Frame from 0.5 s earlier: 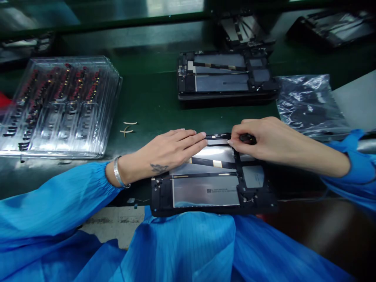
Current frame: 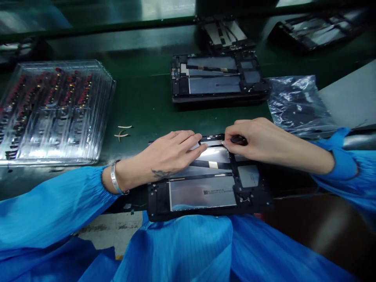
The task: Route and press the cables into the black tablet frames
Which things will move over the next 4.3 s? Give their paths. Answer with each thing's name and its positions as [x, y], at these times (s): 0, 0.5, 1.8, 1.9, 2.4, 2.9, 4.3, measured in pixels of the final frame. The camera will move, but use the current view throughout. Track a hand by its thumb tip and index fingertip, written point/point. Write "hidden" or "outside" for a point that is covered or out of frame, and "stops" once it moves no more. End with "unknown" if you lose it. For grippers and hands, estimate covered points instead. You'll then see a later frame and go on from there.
black tablet frame: [207, 175] [204, 175] hidden [274, 136] [245, 142] [213, 150] [201, 186]
black tweezers: [238, 140] [256, 237] hidden [370, 168] [315, 156] hidden [247, 147]
left hand: [192, 153]/[206, 145] [205, 135]/[208, 134] unknown
right hand: [225, 142]/[229, 146] [338, 245]/[214, 219] [349, 139]/[347, 107] [305, 144]/[301, 121] [276, 138]/[271, 126] unknown

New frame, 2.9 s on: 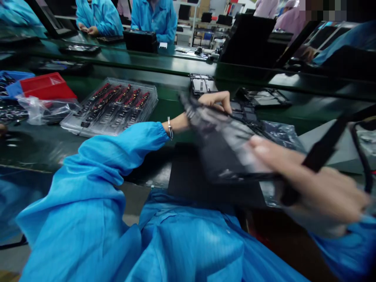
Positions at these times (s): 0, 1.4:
black tablet frame: [229, 141] [213, 173]
black tweezers: [317, 157] [247, 150]
left hand: [232, 123]/[227, 118] [193, 163]/[179, 133]
right hand: [259, 177]/[251, 158] [233, 152]/[225, 146]

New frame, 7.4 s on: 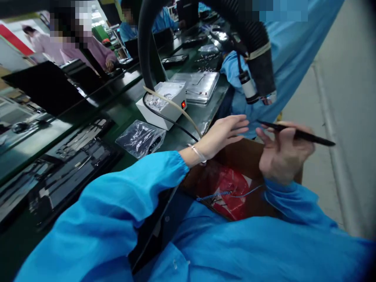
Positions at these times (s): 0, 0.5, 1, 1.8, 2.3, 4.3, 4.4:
black tablet frame: [154, 223] [154, 223] [134, 219] [131, 246] [125, 251] outside outside
black tweezers: [297, 133] [198, 164] [42, 214] [77, 213] [74, 215] hidden [16, 277]
left hand: [239, 116]/[248, 117] [204, 138]/[209, 126] [77, 242]/[90, 229] [69, 259]/[88, 246] [72, 256]/[91, 243] outside outside

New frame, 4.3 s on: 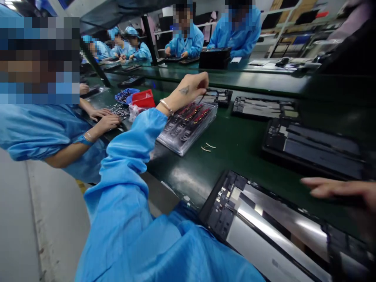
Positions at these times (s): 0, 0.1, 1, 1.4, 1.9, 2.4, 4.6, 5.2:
black tweezers: hidden [316, 193] [322, 187] [304, 196] [314, 185] [358, 172] outside [357, 194]
thin black flex cable: [200, 99] [205, 104] [290, 182] [275, 180] [274, 163] [309, 159] [295, 192] [312, 178]
pale adhesive backing strip: hidden hidden [295, 157] [249, 151] [216, 147] hidden hidden hidden
left hand: [202, 92]/[207, 90] [233, 103]/[236, 106] [286, 172]/[274, 169] [265, 164]/[253, 166] [207, 143]/[210, 145] [324, 180]/[295, 185] [278, 203]/[258, 185] [342, 176]/[311, 179]

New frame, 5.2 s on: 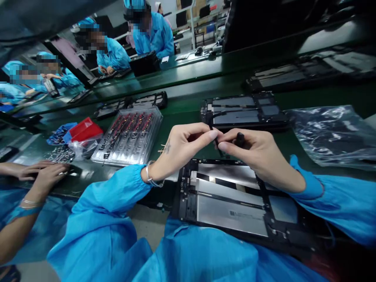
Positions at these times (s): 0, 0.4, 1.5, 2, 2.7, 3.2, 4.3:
black tablet frame: [238, 202] [234, 197] [239, 203] [239, 202] [235, 202] [234, 202] [233, 185]
black tweezers: [240, 140] [258, 154] [272, 168] [271, 166] [270, 169] [269, 170] [259, 231]
thin black flex cable: [217, 143] [222, 154] [239, 169] [239, 169] [241, 169] [241, 166] [240, 159]
left hand: [223, 134]/[218, 143] [206, 160]/[212, 157] [217, 173]/[224, 174] [215, 173]/[223, 172] [217, 173]/[230, 168] [221, 171]/[232, 167] [234, 155]/[229, 157]
right hand: [217, 143]/[218, 147] [234, 154]/[238, 160] [258, 170]/[259, 173] [256, 169]/[259, 172] [259, 168]/[263, 174] [260, 171]/[263, 176] [236, 214]/[231, 194]

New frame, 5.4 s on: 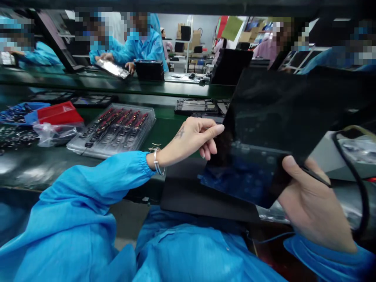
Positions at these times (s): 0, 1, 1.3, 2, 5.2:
black tablet frame: [279, 133] [266, 115] [208, 174] [208, 187] hidden
black tweezers: [314, 175] [320, 164] [255, 191] [219, 205] [305, 144]
thin black flex cable: hidden hidden [222, 144] [214, 168] hidden
left hand: [234, 127]/[214, 142] [223, 134]/[209, 137] [215, 144]/[211, 137] [175, 168]/[173, 156] unknown
right hand: [282, 156]/[281, 145] [275, 146]/[278, 132] [241, 196]/[223, 186] [208, 216]/[202, 200] [306, 148]/[286, 126]

